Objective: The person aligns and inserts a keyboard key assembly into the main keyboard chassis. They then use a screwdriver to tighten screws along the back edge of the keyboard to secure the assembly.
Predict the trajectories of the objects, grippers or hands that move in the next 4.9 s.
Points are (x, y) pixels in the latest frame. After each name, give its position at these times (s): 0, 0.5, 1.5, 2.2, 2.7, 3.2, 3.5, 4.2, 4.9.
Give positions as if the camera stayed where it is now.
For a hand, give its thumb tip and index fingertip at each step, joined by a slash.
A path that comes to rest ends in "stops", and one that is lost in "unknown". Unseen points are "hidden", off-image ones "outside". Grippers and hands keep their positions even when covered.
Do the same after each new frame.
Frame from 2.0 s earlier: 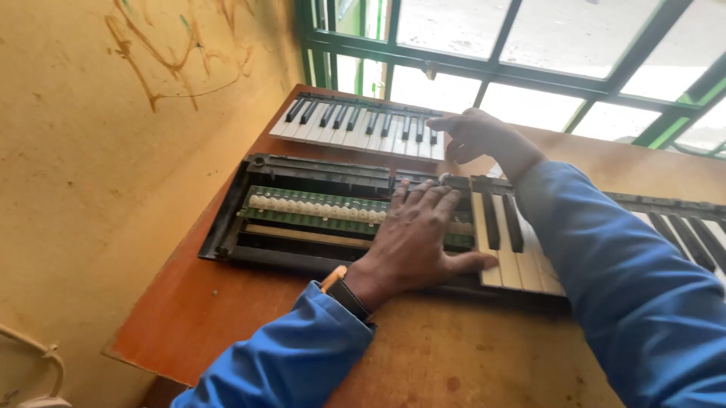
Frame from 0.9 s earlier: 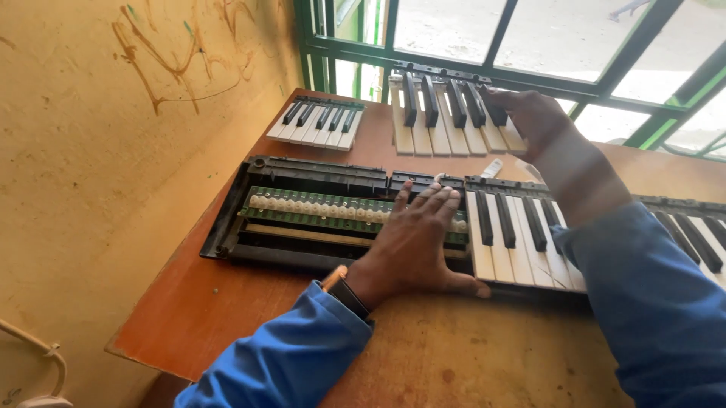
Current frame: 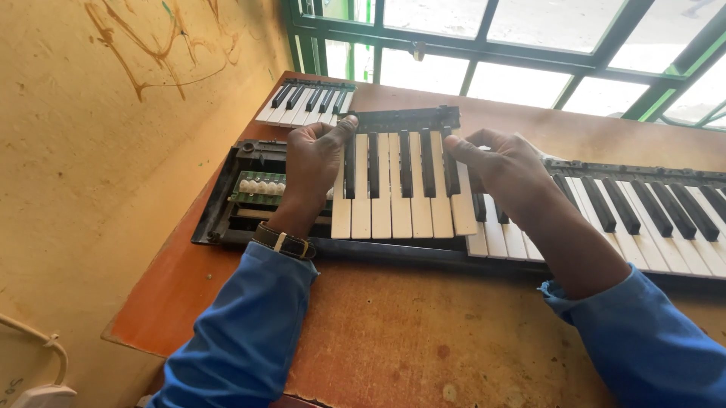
black and white key section: (402, 176) (399, 192) (397, 198) (399, 207) stops
left hand: (349, 120)/(346, 142) (354, 131)/(349, 146) (370, 144)/(353, 154) (371, 152)/(355, 160) (378, 160)/(355, 160) (371, 173)/(351, 160) (377, 171)/(354, 159) (377, 161)/(353, 157) (430, 192)/(394, 155)
right hand: (451, 140)/(454, 152) (455, 161)/(460, 173) (449, 175)/(458, 181) (449, 188)/(460, 182) (438, 154)/(449, 139) (427, 150)/(424, 151) (429, 150)/(427, 151) (439, 149)/(436, 150) (431, 161)/(430, 150)

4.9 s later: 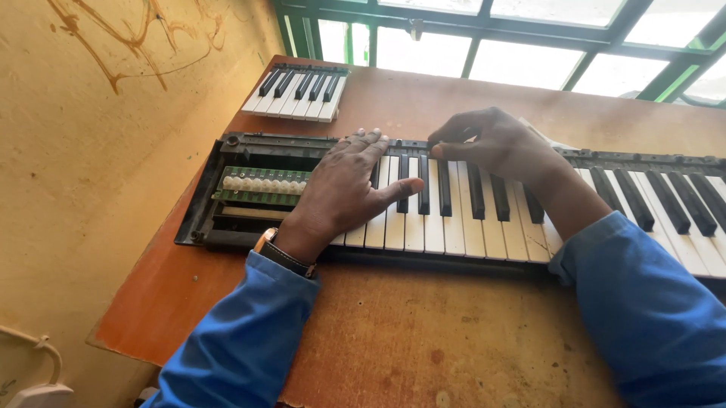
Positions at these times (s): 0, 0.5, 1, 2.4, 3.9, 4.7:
black and white key section: (397, 198) (401, 199) (397, 199) (395, 216) stops
black and white key section: (297, 92) (297, 92) (297, 92) (297, 92) (261, 135) (267, 150)
left hand: (424, 185)/(387, 144) (428, 186)/(390, 144) (426, 232)/(389, 142) (254, 123)/(249, 123) (207, 121)/(200, 129) (225, 134)/(225, 142)
right hand: (426, 150)/(426, 137) (418, 159)/(422, 140) (422, 231)/(432, 138) (329, 91)/(337, 92) (321, 106)/(327, 101) (315, 133)/(332, 139)

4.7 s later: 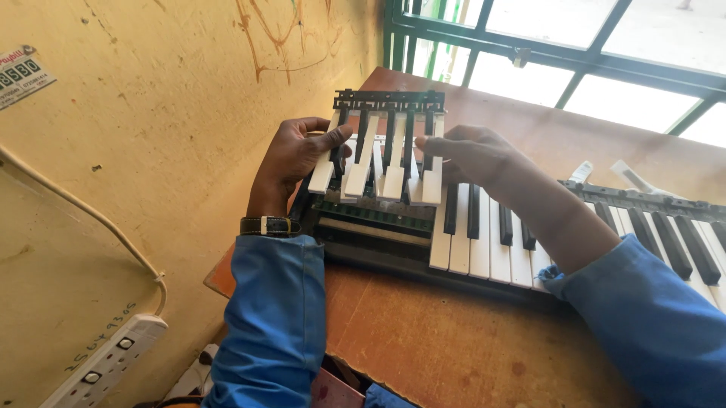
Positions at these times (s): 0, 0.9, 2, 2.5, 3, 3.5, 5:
black and white key section: (381, 147) (379, 146) (488, 167) (574, 196) (588, 204) (596, 210) (551, 207)
left hand: (353, 128)/(345, 136) (342, 119)/(339, 124) (434, 109)/(408, 100) (544, 150)/(532, 127) (568, 131)/(559, 138) (577, 147)/(562, 137) (532, 150)/(510, 144)
right hand: (428, 139)/(436, 147) (418, 140)/(432, 137) (547, 162)/(542, 113) (667, 133)/(623, 168) (662, 143)/(642, 175) (688, 132)/(703, 188) (634, 175)/(629, 178)

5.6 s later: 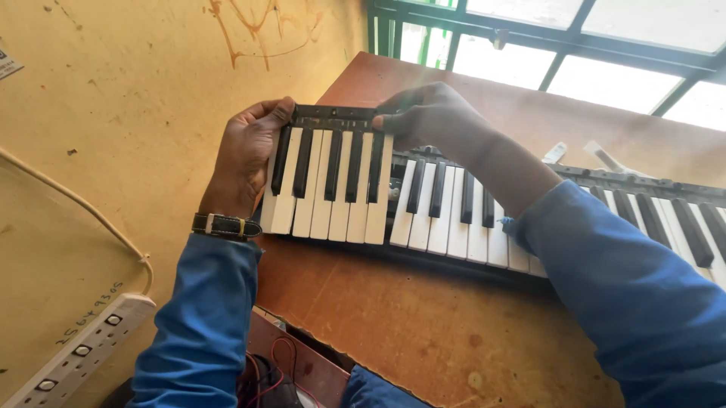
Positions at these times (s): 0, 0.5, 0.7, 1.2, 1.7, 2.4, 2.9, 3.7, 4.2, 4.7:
black and white key section: (331, 175) (341, 190) stops
left hand: (296, 97)/(296, 105) (322, 118)/(313, 122) (322, 121)/(314, 124) (326, 131)/(316, 134) (318, 213)/(278, 159) (320, 229)/(287, 147) (314, 229)/(284, 150) (325, 235)/(291, 179) (316, 228)/(293, 181) (320, 224)/(294, 179)
right hand: (379, 122)/(379, 113) (388, 149)/(389, 138) (388, 149)/(388, 139) (390, 149)/(387, 141) (389, 147)/(388, 138) (389, 147)/(387, 147) (388, 147)/(388, 148) (388, 148)/(389, 148) (392, 146)/(393, 148) (394, 144)/(395, 144)

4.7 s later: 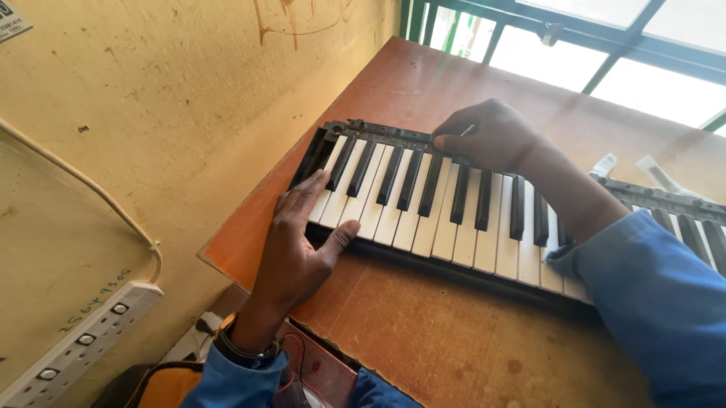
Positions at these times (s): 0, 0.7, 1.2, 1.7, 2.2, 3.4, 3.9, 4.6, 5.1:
black and white key section: (381, 190) (379, 193) (378, 193) (373, 184) (353, 92) stops
black keyboard chassis with keys: (544, 238) (544, 238) (544, 238) (544, 238) (544, 238) (585, 234) (516, 196) (512, 197) (536, 208)
left hand: (357, 226)/(328, 173) (420, 166)/(409, 127) (430, 165)/(422, 140) (422, 168)/(403, 142) (424, 166)/(390, 135) (494, 248)/(488, 184) (394, 140)/(399, 113) (387, 135)/(390, 109) (381, 139)/(358, 107)
right hand: (435, 141)/(435, 140) (442, 143)/(443, 142) (444, 140)/(443, 152) (449, 144)/(448, 134) (433, 221)/(456, 159) outside outside outside outside

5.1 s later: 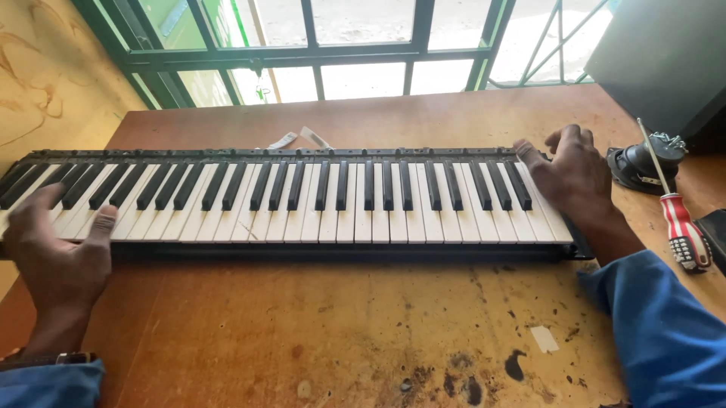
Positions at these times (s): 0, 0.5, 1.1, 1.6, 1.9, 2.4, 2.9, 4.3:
black and white key section: (142, 196) (113, 200) (123, 201) (109, 203) (83, 112) hidden hidden (320, 203)
black and white key section: (45, 187) (20, 196) (24, 199) (11, 193) outside hidden hidden (454, 201)
black keyboard chassis with keys: (295, 202) (277, 208) (266, 206) (249, 213) (256, 174) (306, 139) (262, 108) (279, 215)
left hand: (104, 211)/(59, 192) (132, 236)/(159, 232) (149, 229)/(150, 246) (153, 228)/(140, 243) (125, 145)/(108, 155) outside unknown
right hand: (519, 140)/(547, 148) (398, 127)/(406, 157) (240, 133)/(279, 153) (206, 133)/(241, 145) (238, 101)/(265, 116) (302, 5)/(308, 68) (375, 56)/(357, 104) (535, 154)/(556, 146)

